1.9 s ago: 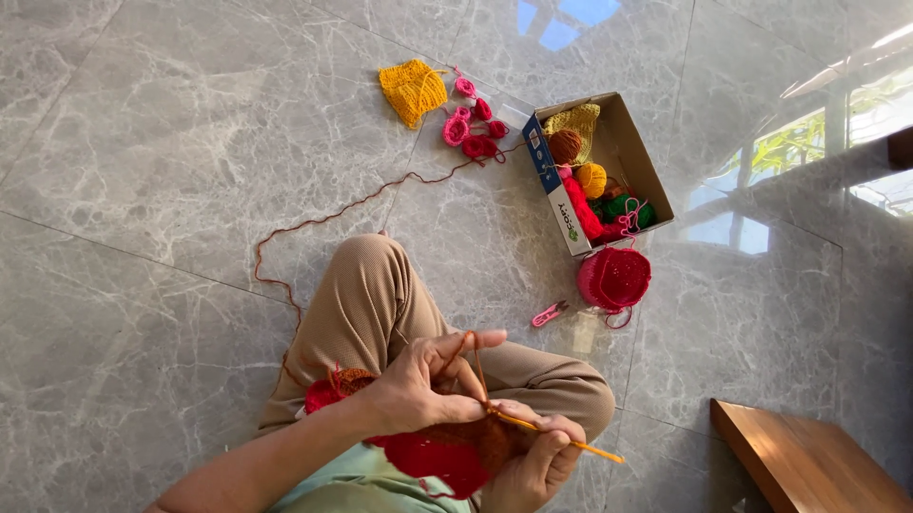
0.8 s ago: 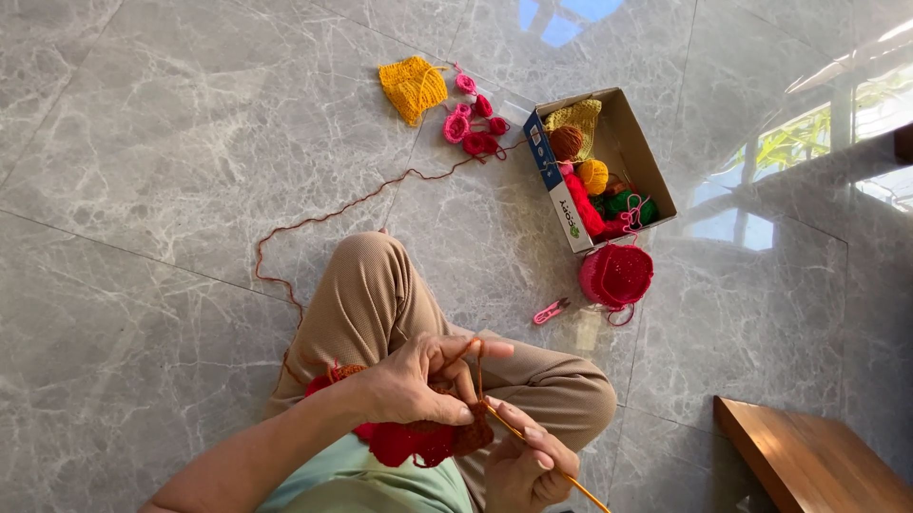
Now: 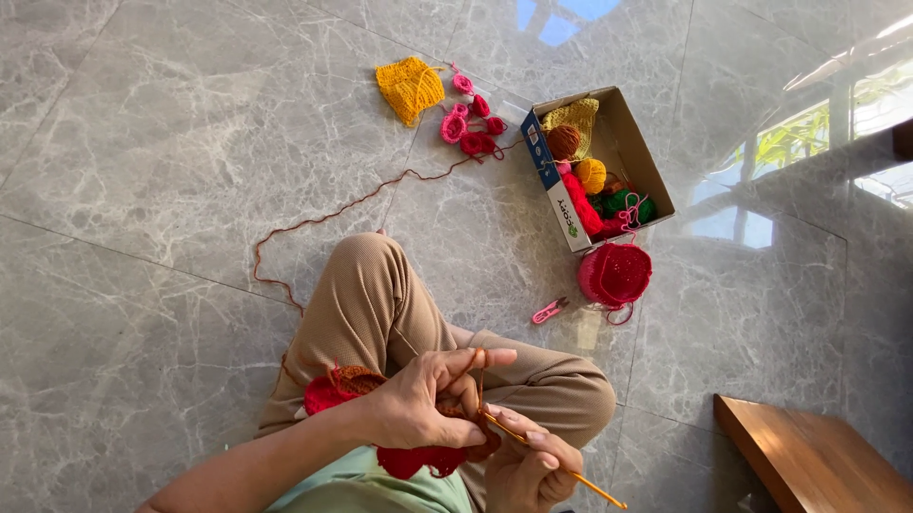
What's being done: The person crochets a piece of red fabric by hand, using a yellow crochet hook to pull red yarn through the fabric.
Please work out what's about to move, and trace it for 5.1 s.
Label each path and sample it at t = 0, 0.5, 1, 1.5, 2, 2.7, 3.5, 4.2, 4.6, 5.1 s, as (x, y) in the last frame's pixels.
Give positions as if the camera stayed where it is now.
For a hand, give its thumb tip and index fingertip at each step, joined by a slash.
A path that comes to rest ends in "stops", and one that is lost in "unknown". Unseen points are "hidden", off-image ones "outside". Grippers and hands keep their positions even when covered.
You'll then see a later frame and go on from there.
yellow crochet hook: (552, 459) (545, 455) (528, 417) (528, 415) (538, 404) (490, 435) (513, 435) (548, 448) (532, 441) (520, 426)
red and brown crochet piece: (414, 450) (404, 453) (393, 407) (442, 440) (439, 445) (425, 442) (449, 435) (428, 440) (435, 444) (450, 437)
brown yarn strand: (479, 370) (480, 390) (477, 351) (468, 348) (465, 360) (458, 348) (463, 357) (462, 363) (472, 361) (453, 330)
left hand: (477, 441)/(514, 364) (438, 434)/(506, 401) (491, 427)/(503, 334) (474, 421)/(487, 338) (458, 426)/(490, 345) (465, 419)/(480, 340) (479, 418)/(485, 351) (462, 414)/(486, 376) (481, 425)/(497, 358) (481, 417)/(464, 304)
right hand: (553, 469)/(538, 441) (558, 464)/(536, 445) (533, 421)/(515, 403) (540, 426)/(529, 408) (551, 403)/(527, 404) (482, 428)/(483, 420) (497, 422)/(497, 412) (545, 443)/(530, 428) (526, 434)/(515, 418) (518, 422)/(514, 414)

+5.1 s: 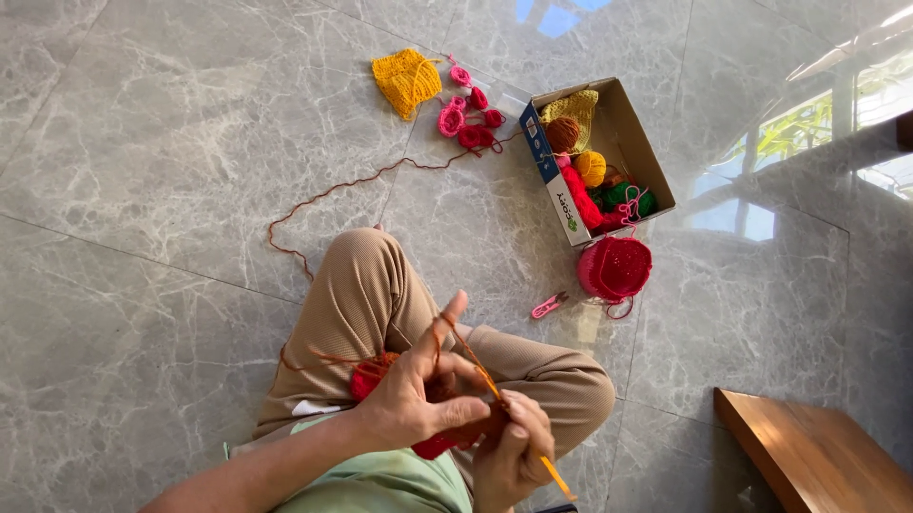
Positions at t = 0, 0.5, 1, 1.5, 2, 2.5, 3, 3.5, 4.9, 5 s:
yellow crochet hook: (519, 423) (508, 435) (550, 437) (548, 444) (523, 429) (532, 405) (538, 400) (533, 402) (546, 408) (547, 409)
red and brown crochet piece: (449, 435) (435, 448) (423, 453) (420, 462) (440, 452) (458, 432) (477, 445) (486, 440) (467, 432) (467, 432)
brown yarn strand: (452, 328) (465, 342) (469, 356) (470, 362) (465, 345) (442, 342) (475, 354) (483, 365) (469, 357) (470, 357)
left hand: (481, 415)/(463, 301) (476, 423)/(479, 324) (453, 431)/(492, 329) (449, 439)/(496, 346) (489, 427)/(480, 313) (463, 370)/(462, 341) (448, 367)/(477, 320) (438, 373)/(485, 346) (455, 414)/(491, 333) (452, 413)/(492, 334)
right hand: (518, 419)/(514, 411) (508, 441)/(505, 422) (563, 442)/(541, 430) (558, 451)/(537, 433) (522, 428)/(508, 410) (547, 413)/(526, 397) (556, 402)/(539, 399) (554, 401)/(536, 399) (555, 409)/(529, 403) (554, 409)/(526, 401)

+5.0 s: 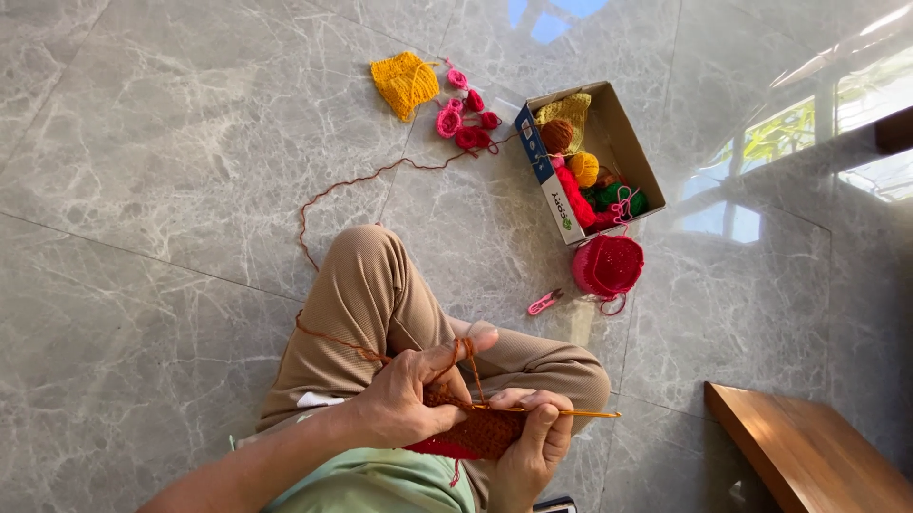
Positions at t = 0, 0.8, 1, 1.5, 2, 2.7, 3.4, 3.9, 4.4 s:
yellow crochet hook: (548, 412) (540, 461) (553, 443) (505, 431) (546, 446) (507, 434) (557, 452) (543, 418) (514, 433)
red and brown crochet piece: (468, 435) (444, 435) (442, 433) (456, 416) (435, 431) (450, 436) (422, 471) (449, 454) (452, 433)
brown yarn strand: (471, 359) (464, 355) (463, 353) (472, 353) (461, 361) (461, 336) (485, 380) (481, 362) (464, 340)
left hand: (453, 416)/(493, 337) (458, 415)/(488, 352) (455, 406)/(489, 361) (480, 420)/(495, 337) (459, 415)/(480, 380) (485, 418)/(472, 308) (446, 459)/(512, 363) (476, 439)/(509, 338) (467, 419)/(481, 321)
right hand: (555, 412)/(527, 404) (536, 460)/(529, 438) (563, 450)/(543, 431) (496, 413)/(495, 403) (550, 450)/(534, 431) (495, 414)/(498, 403) (569, 461)/(545, 441) (559, 424)/(532, 416) (510, 419)/(510, 407)

